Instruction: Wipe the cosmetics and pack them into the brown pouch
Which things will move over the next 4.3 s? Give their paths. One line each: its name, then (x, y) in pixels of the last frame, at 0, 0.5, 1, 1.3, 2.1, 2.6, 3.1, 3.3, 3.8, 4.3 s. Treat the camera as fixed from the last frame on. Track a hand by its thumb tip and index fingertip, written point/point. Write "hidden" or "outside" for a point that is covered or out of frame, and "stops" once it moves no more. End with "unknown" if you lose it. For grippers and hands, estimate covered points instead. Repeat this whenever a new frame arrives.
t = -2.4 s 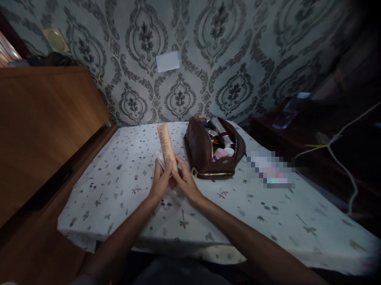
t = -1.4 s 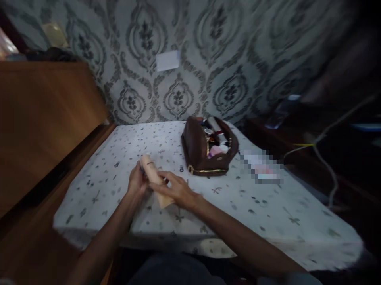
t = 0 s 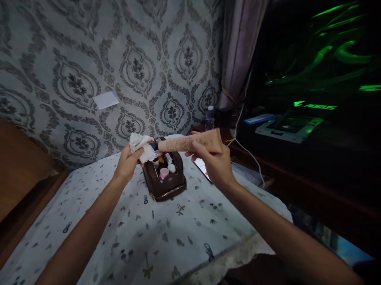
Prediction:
peach cosmetic tube: (190, 143) (166, 149) (163, 157) (161, 156) (161, 164) (159, 159) stops
white wipe: (142, 146) (152, 155) (148, 159) (147, 160) (152, 150) (162, 141) (160, 140) (160, 140) (156, 138) (139, 132)
silver bottle with red band: hidden hidden hidden hidden hidden (167, 157) (166, 155) (166, 155) (163, 153) (161, 151)
left hand: (147, 148)/(144, 144) (150, 159)/(154, 157) (148, 160)/(153, 156) (147, 161)/(151, 155) (150, 151)/(154, 150) (160, 143)/(161, 143) (158, 144)/(160, 143) (159, 144)/(160, 143) (158, 141)/(159, 138) (143, 132)/(143, 131)
right hand: (190, 141)/(190, 138) (161, 132)/(164, 137) (153, 147)/(151, 144) (155, 144)/(155, 144) (166, 166)/(165, 169) (167, 157)/(166, 155) (170, 165)/(166, 161) (165, 161)/(163, 155) (154, 162)/(156, 152) (155, 162)/(155, 147)

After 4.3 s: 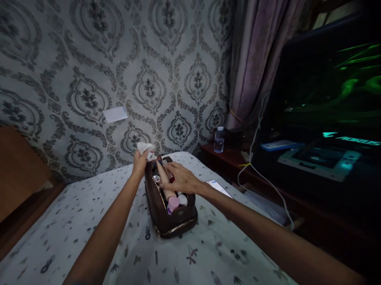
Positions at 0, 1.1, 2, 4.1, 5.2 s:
white wipe: (145, 149) (155, 170) (150, 171) (149, 152) (149, 153)
left hand: (151, 150)/(150, 148) (163, 181)/(159, 167) (152, 168)/(151, 164) (153, 151)/(154, 153) (152, 152)/(153, 155)
right hand: (162, 186)/(162, 168) (162, 180)/(161, 169) (155, 181)/(159, 164) (158, 178)/(156, 165) (159, 161)/(159, 161)

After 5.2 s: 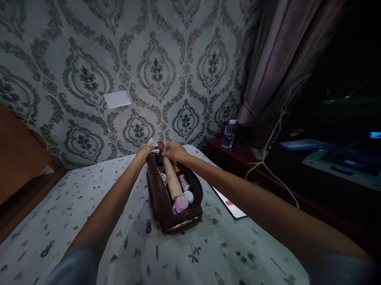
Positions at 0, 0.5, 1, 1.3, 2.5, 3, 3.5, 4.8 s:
white wipe: (152, 144) (152, 145) (152, 145) (152, 145) (149, 141) (150, 142) (155, 148) (167, 150)
right hand: (164, 154)/(163, 154) (167, 151)/(164, 152) (168, 157)/(166, 156) (173, 166)/(167, 166) (174, 163)/(170, 153) (177, 181)/(170, 159) (180, 189)/(174, 159) (179, 191)/(169, 162)

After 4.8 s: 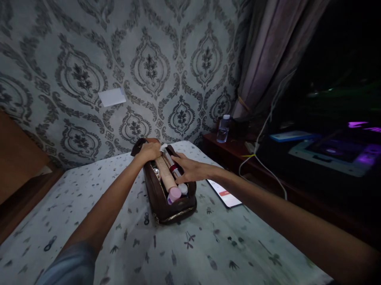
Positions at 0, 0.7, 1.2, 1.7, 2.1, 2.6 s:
white wipe: (163, 146) (162, 144) (167, 147) (159, 144) (169, 143) (169, 163)
silver bottle with red band: (172, 165) (172, 165) (175, 166) (172, 161) (176, 143) (180, 173)
left hand: (159, 152)/(159, 150) (159, 148)/(163, 145) (170, 149)/(165, 152) (170, 143)/(166, 145) (177, 145)/(178, 135) (178, 166)/(180, 163)
right hand: (175, 184)/(165, 157) (180, 171)/(170, 154) (179, 172)/(169, 154) (181, 172)/(171, 152) (182, 172)/(171, 150) (186, 172)/(174, 151)

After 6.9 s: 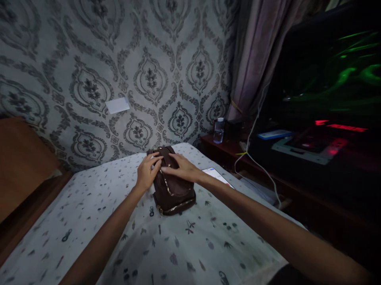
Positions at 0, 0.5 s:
white wipe: (155, 158) (152, 189)
right hand: (162, 168)/(167, 154) (162, 187)/(166, 158)

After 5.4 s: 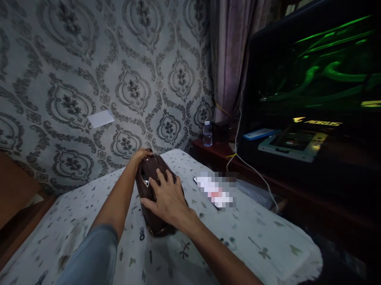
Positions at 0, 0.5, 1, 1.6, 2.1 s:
right hand: (140, 198)/(149, 178) (137, 200)/(149, 179) (139, 200)/(149, 180) (137, 201)/(148, 173) (149, 198)/(159, 172)

